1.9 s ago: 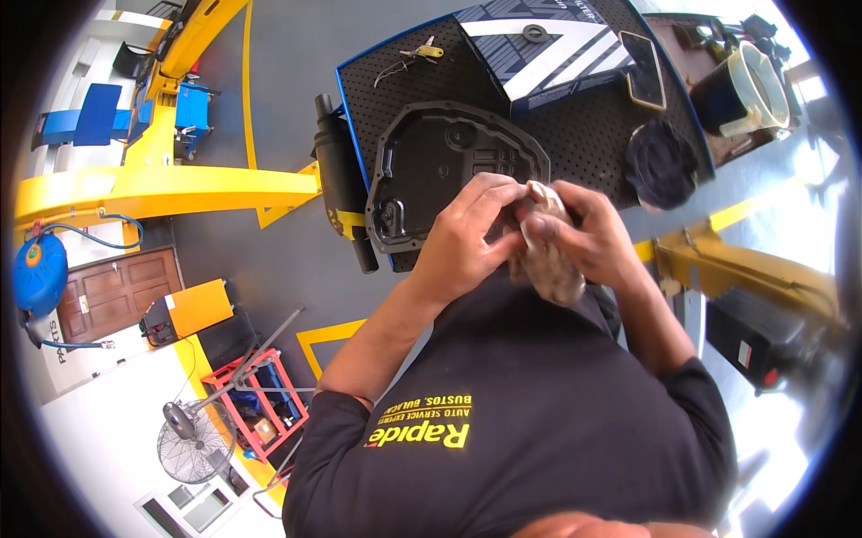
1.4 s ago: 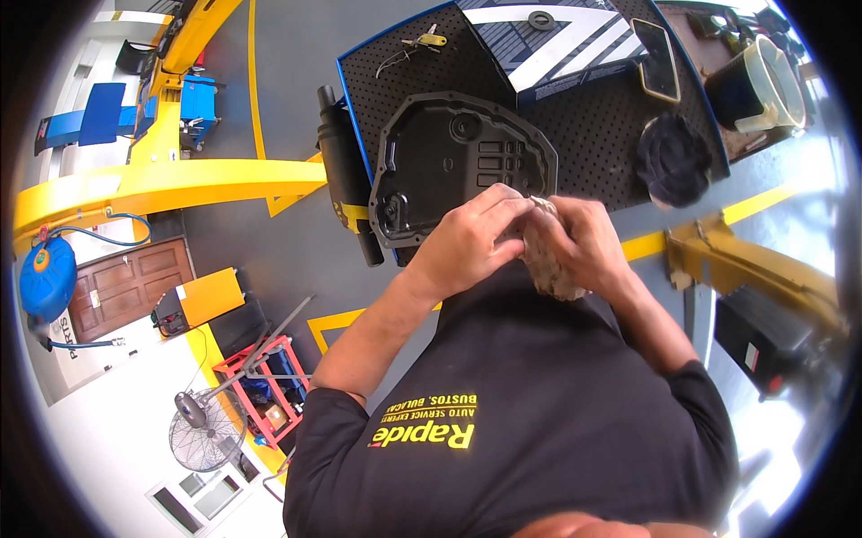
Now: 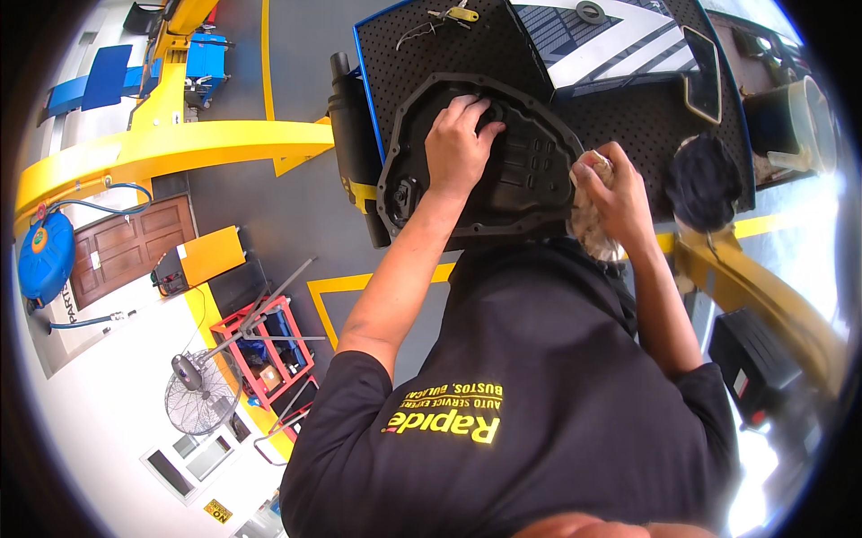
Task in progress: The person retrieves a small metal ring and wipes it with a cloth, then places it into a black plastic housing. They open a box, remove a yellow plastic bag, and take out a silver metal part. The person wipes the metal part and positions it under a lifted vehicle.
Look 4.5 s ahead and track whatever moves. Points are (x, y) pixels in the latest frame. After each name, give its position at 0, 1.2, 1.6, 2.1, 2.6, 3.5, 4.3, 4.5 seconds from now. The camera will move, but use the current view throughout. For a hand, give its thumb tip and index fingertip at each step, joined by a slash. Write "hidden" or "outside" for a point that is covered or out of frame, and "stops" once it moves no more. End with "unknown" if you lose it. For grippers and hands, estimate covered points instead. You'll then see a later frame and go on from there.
stained beige cloth: (593, 215) (587, 217) (618, 194) (585, 132) (384, 284) (330, 415) (300, 458) (297, 465)
small metal ring: (590, 12) (590, 12) (515, 75) (398, 196) (317, 298) (326, 429) hidden hidden
left hand: (500, 125)/(486, 105) (501, 118)/(490, 95) (602, 24)/(584, 9) (581, 55)/(563, 53) (329, 306)/(320, 289) (329, 424)/(327, 420) (303, 466)/(305, 464) (299, 472)/(301, 470)
right hand: (578, 165)/(592, 162) (573, 168)/(590, 165) (636, 161)/(619, 148) (607, 83)/(594, 58) (327, 265)/(346, 253) (323, 423)/(326, 415) (301, 461)/(299, 459) (298, 470)/(298, 468)

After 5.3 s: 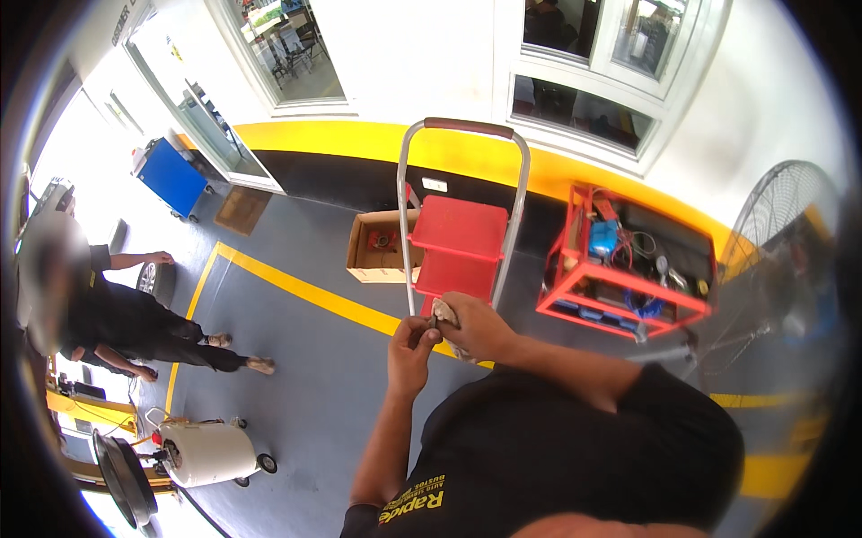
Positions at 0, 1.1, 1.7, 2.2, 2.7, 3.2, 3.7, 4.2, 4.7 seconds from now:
stained beige cloth: (450, 327) (548, 306) (542, 392) (575, 466) (622, 497) outside outside hidden hidden
small metal ring: (432, 323) (509, 306) (519, 414) (581, 482) (626, 528) outside outside hidden hidden
left hand: (435, 329)/(432, 326) (524, 311)/(508, 293) (541, 409)/(515, 412) (554, 481)/(544, 486) (607, 499)/(607, 487) outside unknown
right hand: (439, 329)/(445, 314) (510, 301)/(507, 313) (523, 408)/(510, 408) (542, 485)/(539, 485) (603, 498)/(594, 494) outside outside unknown

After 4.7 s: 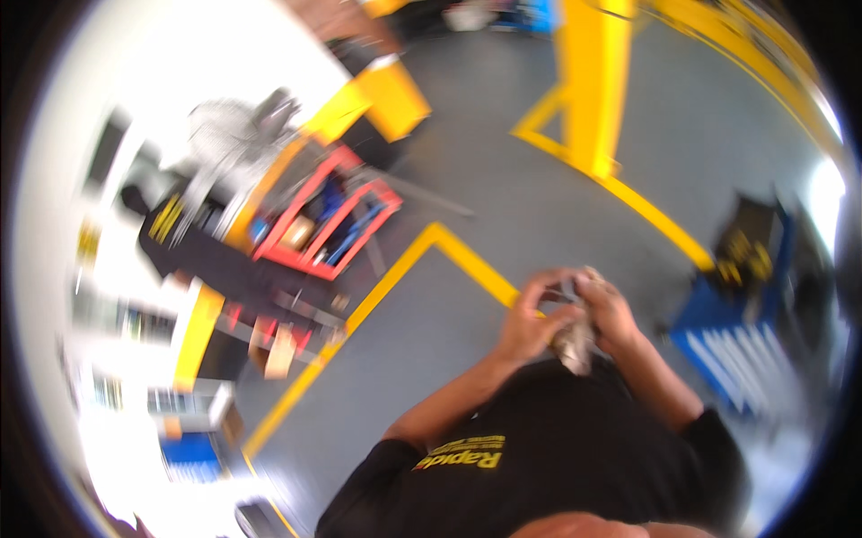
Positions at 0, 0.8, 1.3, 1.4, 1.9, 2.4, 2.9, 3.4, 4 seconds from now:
stained beige cloth: (574, 339) (500, 399) (525, 405) (536, 405) (572, 395) (576, 392) (562, 399) stops
small metal ring: (564, 291) (473, 365) (505, 363) (514, 363) (546, 353) (545, 358) (531, 368) stops
left hand: (575, 308)/(566, 274) (472, 369)/(481, 348) (507, 369)/(516, 348) (517, 371)/(526, 348) (553, 359)/(554, 341) (554, 363)/(551, 343) (536, 376)/(532, 352) (533, 378)/(529, 354) (542, 377)/(531, 351)
right hand: (581, 276)/(573, 282) (475, 357)/(475, 359) (508, 363)/(506, 363) (520, 361)/(518, 362) (554, 351)/(547, 354) (548, 349)/(541, 355) (530, 361)/(527, 365) stops

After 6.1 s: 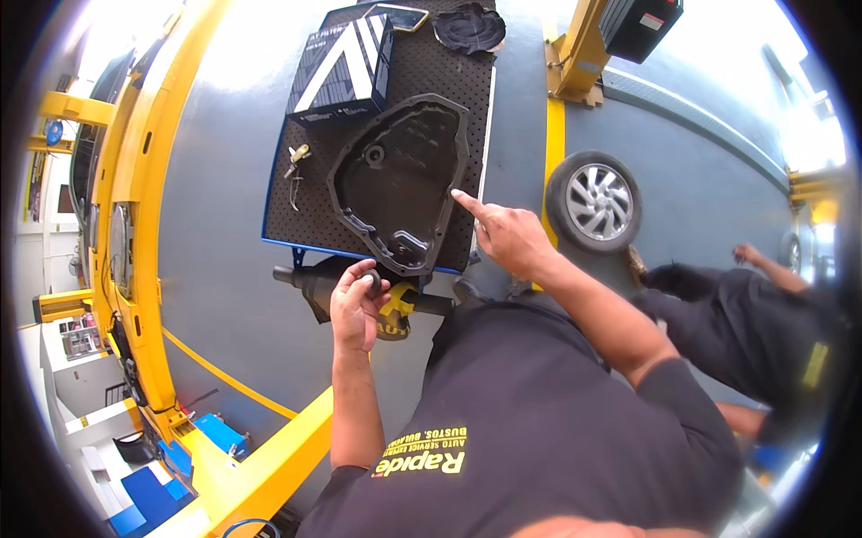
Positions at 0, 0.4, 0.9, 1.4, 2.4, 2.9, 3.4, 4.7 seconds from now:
stained beige cloth: hidden hidden hidden (479, 312) (476, 341) (475, 337) (472, 340) (468, 348)
small metal ring: (372, 282) (369, 302) (375, 292) (422, 289) (444, 310) (444, 303) (442, 306) (440, 309)
left hand: (367, 279)/(371, 265) (363, 291)/(368, 287) (375, 289)/(377, 274) (422, 305)/(421, 269) (446, 330)/(452, 300) (448, 319)/(448, 293) (442, 325)/(447, 296) (439, 332)/(440, 298)
right hand: (482, 230)/(460, 193) (484, 220)/(462, 189) (468, 261)/(449, 233) (478, 267)/(473, 268) (458, 312)/(458, 315) (457, 306)/(457, 309) (455, 310)/(454, 313) (448, 311)/(450, 322)

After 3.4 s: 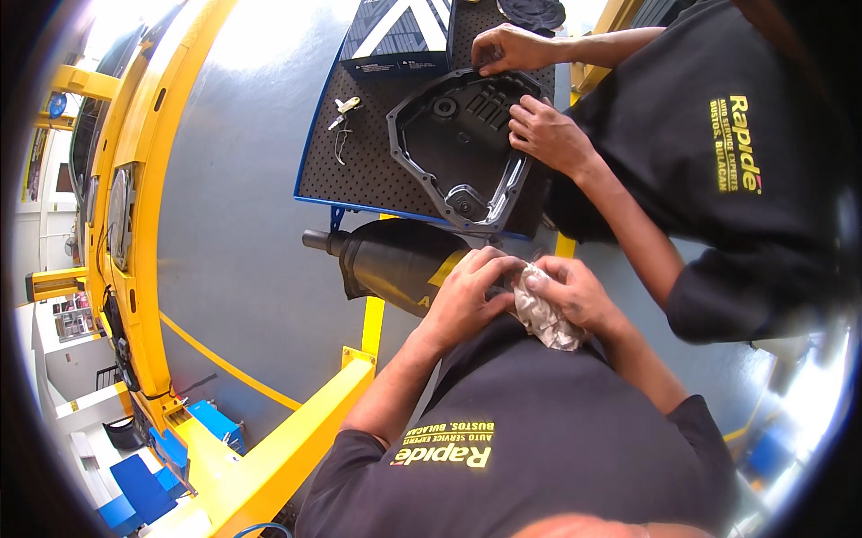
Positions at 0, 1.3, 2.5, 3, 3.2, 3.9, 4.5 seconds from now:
stained beige cloth: (544, 312) (540, 321) (537, 90) (497, 64) (529, 41) (507, 70) (442, 136)
small metal ring: (512, 276) (511, 278) (438, 185) (444, 187) (439, 187) (438, 189) (423, 214)
black pan-shaped housing: (467, 147) (467, 147) (473, 138) (475, 139) (470, 140) (466, 136) (465, 128)
left hand: (509, 297)/(520, 265) (509, 304)/(514, 266) (459, 177)/(427, 177) (467, 179)/(432, 180) (463, 180)/(429, 182) (461, 180)/(426, 185) (444, 198)/(405, 210)
right hand: (529, 279)/(522, 285) (521, 281)/(518, 294) (540, 83)/(538, 63) (502, 64)/(484, 55) (485, 71)/(463, 60) (487, 56)/(468, 51) (427, 190)/(406, 189)

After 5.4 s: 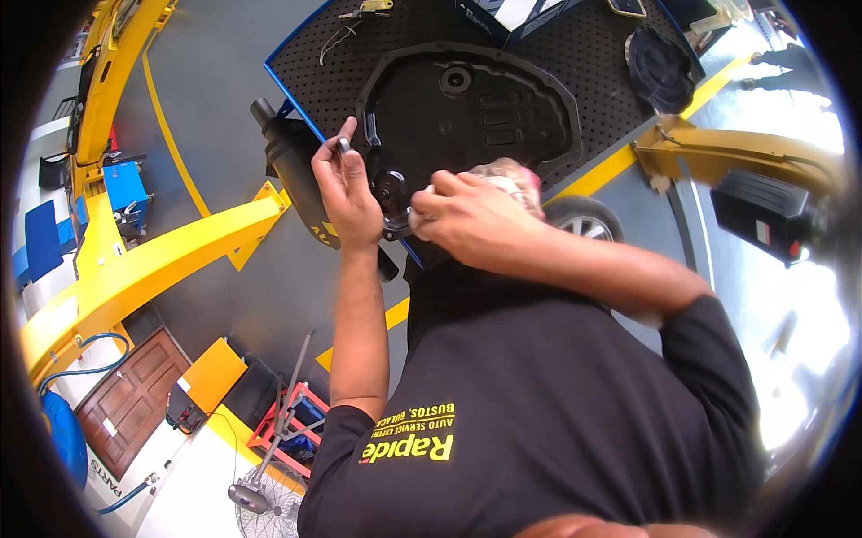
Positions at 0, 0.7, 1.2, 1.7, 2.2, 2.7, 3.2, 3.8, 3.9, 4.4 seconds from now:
stained beige cloth: (508, 184) (606, 148) (587, 178) (586, 180) (584, 180) (583, 182) (580, 177) (650, 171) (634, 209) (360, 380)
small metal ring: (342, 148) (420, 136) (540, 136) (544, 141) (548, 142) stops
left hand: (346, 153)/(345, 139) (448, 146)/(410, 121) (535, 156)/(542, 121) (533, 159)/(549, 126) (536, 158)/(550, 129) (534, 159)/(548, 131) (534, 154)/(548, 126) (426, 266)/(410, 223) (432, 291)/(424, 237) (331, 378)/(350, 349)
right hand: (442, 241)/(436, 232) (604, 111)/(594, 99) (572, 129)/(563, 122) (570, 133)/(564, 125) (571, 134)/(567, 128) (570, 136)/(566, 129) (571, 133)/(564, 126) (662, 137)/(642, 117) (648, 172)/(620, 141) (347, 368)/(342, 352)

